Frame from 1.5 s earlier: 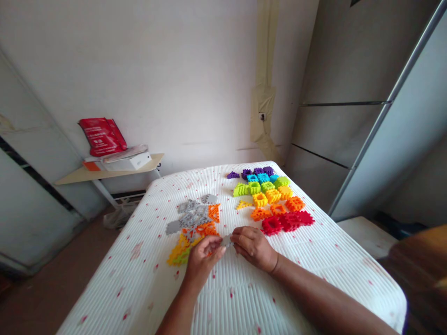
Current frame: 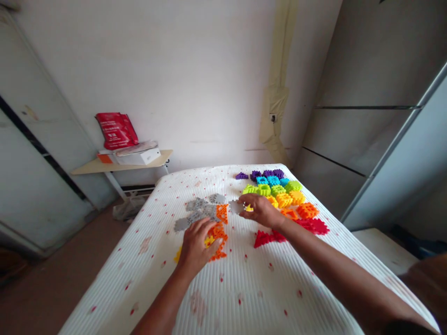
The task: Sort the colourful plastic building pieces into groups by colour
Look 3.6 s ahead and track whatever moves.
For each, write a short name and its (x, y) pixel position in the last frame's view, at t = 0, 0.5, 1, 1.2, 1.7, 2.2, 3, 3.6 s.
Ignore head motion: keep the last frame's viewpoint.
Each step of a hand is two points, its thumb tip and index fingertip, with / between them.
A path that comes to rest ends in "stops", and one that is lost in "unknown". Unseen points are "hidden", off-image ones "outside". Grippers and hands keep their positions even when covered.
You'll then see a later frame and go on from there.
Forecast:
grey square piece: (235, 207) (223, 189) (222, 189) (221, 189) (220, 193) (224, 186) (223, 189) hidden
left hand: (217, 239)/(217, 224) (208, 245)/(209, 232) stops
right hand: (241, 214)/(237, 205) (224, 190)/(226, 187) (223, 192)/(224, 188) (221, 193)/(222, 189) (220, 197)/(220, 188) (227, 190)/(223, 184) (223, 191)/(223, 188) (217, 203)/(210, 196)

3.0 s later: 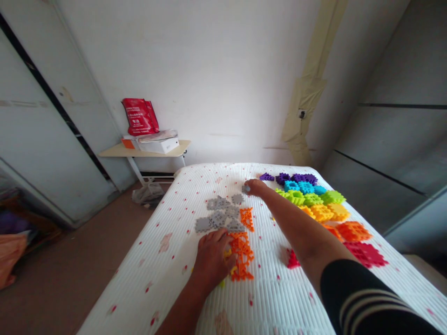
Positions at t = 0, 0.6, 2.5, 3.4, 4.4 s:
grey square piece: (237, 199) (237, 198) (247, 188) stops
grey perforated piece: (233, 211) (233, 211) hidden (242, 200) (249, 201)
left hand: (232, 256)/(234, 241) (233, 255)/(234, 241) (233, 255)/(234, 241) (233, 255)/(234, 240) (229, 244)/(231, 238)
right hand: (246, 192)/(246, 187) (240, 204)/(232, 195) unknown

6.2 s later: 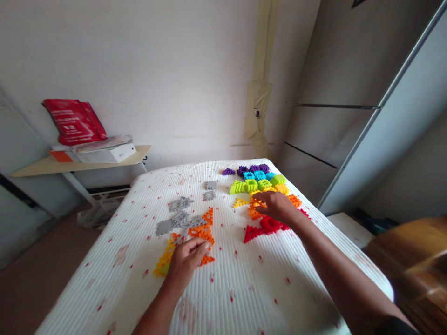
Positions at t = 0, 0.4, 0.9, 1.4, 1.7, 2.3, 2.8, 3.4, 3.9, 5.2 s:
orange triangle piece: (256, 204) (254, 211) (253, 212) (253, 213) (253, 213) (254, 212) (257, 212) (257, 212) (257, 212) hidden
orange triangle piece: (208, 216) (208, 216) (208, 216) (208, 216) (208, 216) (208, 216) (208, 216) (211, 222) (205, 221) (233, 216)
left hand: (209, 244)/(210, 250) (208, 244)/(209, 250) (208, 245)/(208, 251) (208, 245)/(208, 250) (207, 245)/(208, 250) (207, 244)/(208, 250) (191, 237)/(191, 240) (193, 238)/(194, 241) (199, 241)/(201, 241) (204, 245)/(204, 252)
right hand: (257, 210)/(252, 200) (260, 210)/(256, 205) (260, 214)/(251, 205) (258, 214)/(252, 210) (259, 215)/(253, 211) (258, 216)/(252, 209) (225, 214)/(220, 216) (216, 220)/(214, 219) (206, 231)/(208, 224) (245, 215)/(240, 215)

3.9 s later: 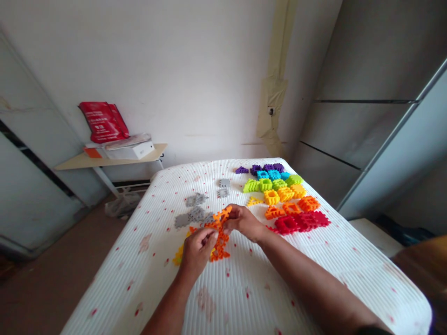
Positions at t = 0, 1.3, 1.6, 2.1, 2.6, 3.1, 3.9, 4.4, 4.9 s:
orange triangle piece: (222, 217) (249, 214) (273, 209) stops
orange triangle piece: hidden hidden hidden hidden (220, 242) (220, 242) (218, 238) (220, 233) (223, 235)
left hand: (215, 235)/(217, 236) (221, 240)/(221, 247) (221, 239)/(220, 246) (220, 240)/(220, 243) (217, 238)/(218, 241) (209, 235)/(211, 228) (213, 237)/(217, 233) (211, 236)/(211, 237) (212, 235)/(211, 230)
right hand: (223, 226)/(225, 220) (261, 213)/(256, 213) (284, 205)/(278, 204) (285, 207)/(276, 206) (280, 203)/(276, 204) (235, 241)/(237, 248) (239, 240)/(238, 245) (238, 234)/(234, 233) (236, 237)/(233, 237)

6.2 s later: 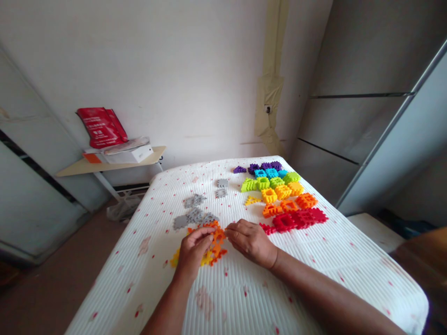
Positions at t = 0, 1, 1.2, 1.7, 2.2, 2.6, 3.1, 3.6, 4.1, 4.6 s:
orange triangle piece: (219, 237) (272, 207) stops
left hand: (212, 236)/(213, 232) (213, 236)/(212, 228) (214, 235)/(213, 232) (209, 234)/(210, 233) (205, 233)/(207, 232) (212, 240)/(214, 226) (211, 239)/(213, 234) (215, 236)/(216, 234) (221, 239)/(220, 239) (218, 238)/(219, 238)
right hand: (232, 239)/(223, 235) (280, 202)/(277, 201) (281, 204)/(276, 204) (280, 206)/(275, 206) (280, 206)/(275, 204) (265, 205)/(263, 209) (238, 237)/(242, 243) (237, 235)/(237, 237) (236, 235)/(234, 238) (238, 231)/(238, 236)

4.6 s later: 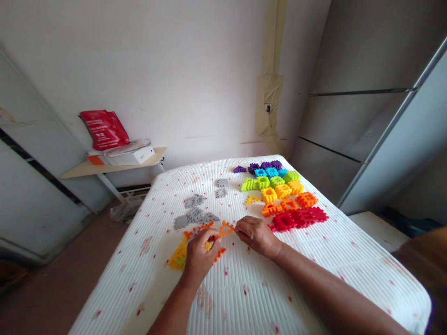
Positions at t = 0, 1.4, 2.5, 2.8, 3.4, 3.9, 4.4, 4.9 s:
orange triangle piece: (226, 229) (271, 208) stops
yellow triangle piece: (180, 253) (180, 253) (180, 253) (181, 248) (180, 230) (211, 228) (224, 233) (223, 229)
left hand: (217, 238)/(219, 238) (200, 230)/(200, 228) (175, 239)/(176, 242) (178, 251)/(177, 253) (182, 232)/(178, 233) (207, 235)/(209, 236) (219, 239)/(223, 237) (214, 237)/(216, 242)
right hand: (237, 230)/(237, 235) (280, 201)/(278, 203) (278, 195)/(277, 197) (273, 198)/(272, 199) (251, 217)/(249, 222) (232, 235)/(228, 230) (231, 234)/(233, 235) (233, 232)/(232, 233)

